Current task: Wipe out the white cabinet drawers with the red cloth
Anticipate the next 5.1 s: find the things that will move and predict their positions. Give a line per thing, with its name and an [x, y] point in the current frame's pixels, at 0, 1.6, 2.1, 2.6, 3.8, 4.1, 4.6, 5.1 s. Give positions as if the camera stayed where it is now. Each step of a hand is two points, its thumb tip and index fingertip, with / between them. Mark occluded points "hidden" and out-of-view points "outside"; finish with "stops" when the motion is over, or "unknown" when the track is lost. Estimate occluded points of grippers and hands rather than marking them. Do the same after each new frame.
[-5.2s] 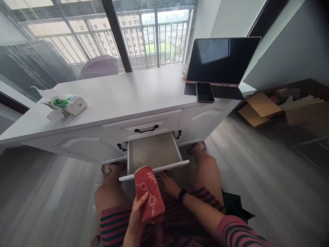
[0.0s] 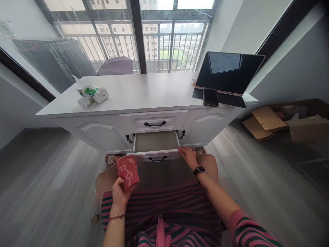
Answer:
red patterned cloth: [129, 172] hidden [158, 152] hidden [156, 147] [129, 143] [132, 147] [138, 142]
white drawer with black handle: [157, 149] [158, 142] [158, 141] [157, 142] [159, 141] [157, 143] [156, 143] [157, 137]
right hand: [180, 150]/[178, 149] [180, 138]/[179, 143] [179, 137]/[178, 142] [177, 138]/[178, 143] [176, 135]/[178, 142] [175, 136]/[176, 141] [159, 155]/[154, 152] [159, 144]/[157, 144]

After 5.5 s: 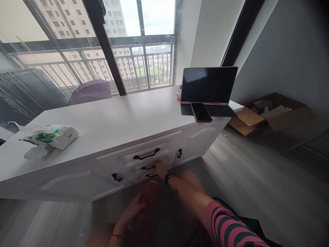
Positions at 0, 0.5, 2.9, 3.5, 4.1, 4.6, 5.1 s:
red patterned cloth: [150, 196] [148, 205] outside outside outside outside [186, 244]
left hand: [146, 204]/[151, 194] [147, 206]/[148, 193] outside outside/[156, 234] outside/[163, 237] outside [166, 224]/[162, 209]
right hand: [154, 167]/[151, 168] [167, 180]/[164, 181] [190, 233]/[180, 241] [193, 246]/[183, 229] outside/[182, 221] outside outside/[180, 227]

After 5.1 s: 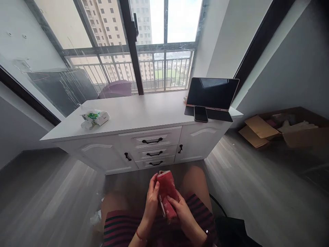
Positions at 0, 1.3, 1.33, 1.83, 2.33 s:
red patterned cloth: [168, 195] [194, 183] [195, 183] [179, 143] [157, 160]
white drawer with black handle: [152, 139] [152, 155] [152, 155] [151, 159] [152, 159]
left hand: [157, 181]/[156, 174] [151, 168]/[149, 171] [151, 169]/[149, 172] [152, 176]/[151, 175] [152, 176]/[151, 175]
right hand: [167, 196]/[166, 187] [199, 179]/[193, 182] [199, 179]/[194, 182] [182, 142]/[178, 140] [161, 157]/[161, 158]

